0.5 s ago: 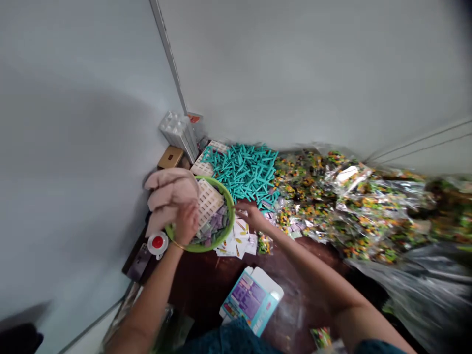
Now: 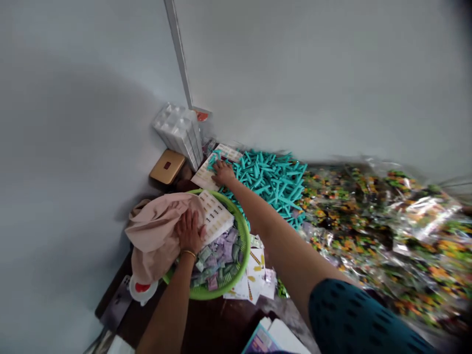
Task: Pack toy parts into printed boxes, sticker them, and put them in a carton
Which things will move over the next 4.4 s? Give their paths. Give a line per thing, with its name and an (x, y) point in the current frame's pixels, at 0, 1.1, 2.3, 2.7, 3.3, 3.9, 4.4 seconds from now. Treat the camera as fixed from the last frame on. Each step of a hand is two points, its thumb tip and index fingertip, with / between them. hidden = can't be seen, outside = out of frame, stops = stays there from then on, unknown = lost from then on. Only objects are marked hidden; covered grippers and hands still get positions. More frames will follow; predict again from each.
pile of teal plastic sticks: (271, 185) (266, 205) (276, 202) (278, 201) (279, 210) (280, 207) (280, 207)
clear packet of colorful toy parts: hidden hidden hidden hidden (299, 206) (286, 212) (308, 215)
right hand: (214, 177)/(214, 166) (224, 126)/(221, 124) (298, 201)/(308, 199) (223, 195)/(219, 193) (310, 237)/(311, 235) (296, 207)/(290, 202) (323, 203)/(315, 198)

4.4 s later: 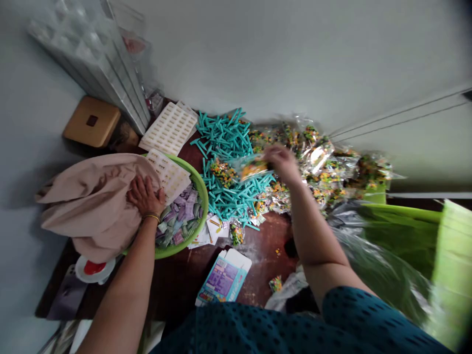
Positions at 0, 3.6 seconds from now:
large clear plastic liner bag: (369, 265) outside
left hand: (163, 190)/(147, 178) outside
right hand: (263, 156)/(258, 153) outside

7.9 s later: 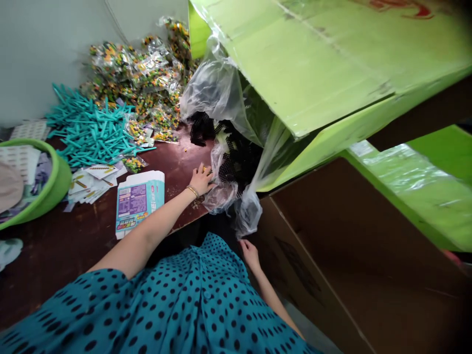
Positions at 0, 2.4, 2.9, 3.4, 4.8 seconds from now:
teal and purple printed box: (140, 202) hidden hidden (158, 186) (165, 198)
stack of flat printed boxes: (139, 205) hidden hidden (158, 189) (161, 199)

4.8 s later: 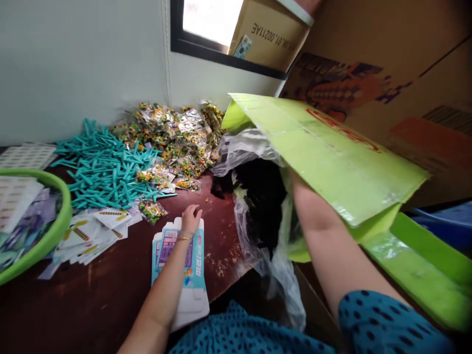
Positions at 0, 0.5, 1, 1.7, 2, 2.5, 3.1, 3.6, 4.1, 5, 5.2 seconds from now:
large clear plastic liner bag: (258, 202) (258, 202) (258, 202) (258, 202) (258, 202) (258, 202) (258, 202) (251, 197) (253, 192) stops
heap of black plastic toy plates: (258, 197) (252, 195) (251, 194) (243, 195) (244, 197) (241, 202) (244, 205) (240, 201) (235, 194) (224, 200) (232, 200)
left hand: (199, 210)/(200, 206) (198, 209)/(200, 205) (198, 209)/(200, 205) (199, 208)/(199, 203) (200, 208)/(200, 203) (199, 208)/(199, 203) (201, 210)/(201, 205) (198, 206)/(198, 202) (196, 201)/(194, 199) (193, 202)/(188, 195) (193, 201)/(187, 193)

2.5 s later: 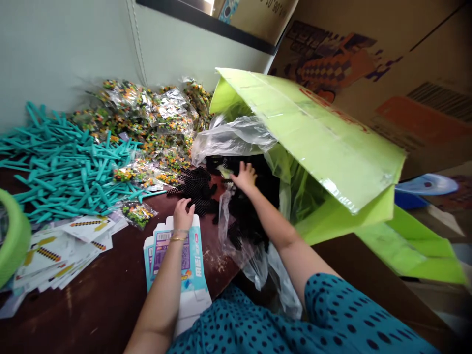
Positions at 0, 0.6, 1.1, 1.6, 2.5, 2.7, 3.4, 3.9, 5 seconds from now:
teal and purple printed box: (178, 264) (178, 264) (178, 264) (178, 264) (178, 264) (178, 264) (178, 264) (196, 244) (179, 311)
stack of flat printed boxes: (174, 265) (174, 265) (174, 265) (174, 265) (174, 265) (174, 265) (174, 265) (205, 253) (211, 253)
large clear plastic liner bag: (247, 192) (247, 192) (245, 188) (247, 182) stops
heap of black plastic toy plates: (236, 195) (239, 197) (235, 194) (229, 187) (218, 195) (226, 195) (245, 208) stops
left hand: (191, 205)/(191, 199) (194, 207)/(193, 201) (190, 203)/(189, 198) (188, 198)/(184, 196) (184, 200)/(178, 192) (184, 198)/(176, 191) (143, 264)/(140, 255) (205, 263)/(186, 249) (200, 334)/(192, 313)
right hand: (232, 175)/(242, 163) (241, 169)/(254, 160) (231, 227)/(243, 209) (201, 200)/(206, 184) (222, 190)/(224, 175) (222, 218)/(224, 200) (212, 248)/(209, 235) (208, 239)/(213, 226) (189, 332)/(193, 279)

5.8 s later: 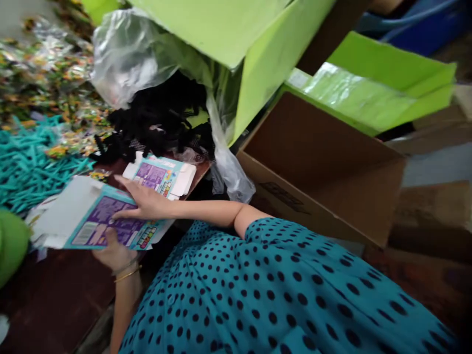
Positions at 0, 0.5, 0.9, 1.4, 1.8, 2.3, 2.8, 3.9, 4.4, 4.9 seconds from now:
teal and purple printed box: (107, 218) (147, 244) (151, 260) (152, 259) (153, 252) (155, 249) (156, 249) (157, 245) (161, 216) (131, 256)
left hand: (116, 224)/(100, 220) (118, 249)/(123, 238) (129, 268)/(125, 247) outside outside outside/(28, 341) outside/(63, 315) outside/(81, 291) outside (95, 268)/(87, 249)
right hand: (112, 217)/(109, 195) (144, 226)/(142, 228) (142, 236)/(132, 225) (143, 245)/(147, 241) (145, 236)/(151, 232) (149, 232)/(153, 229) (154, 230)/(156, 225) (155, 227)/(157, 227) (158, 200)/(159, 199) (120, 227)/(124, 221)

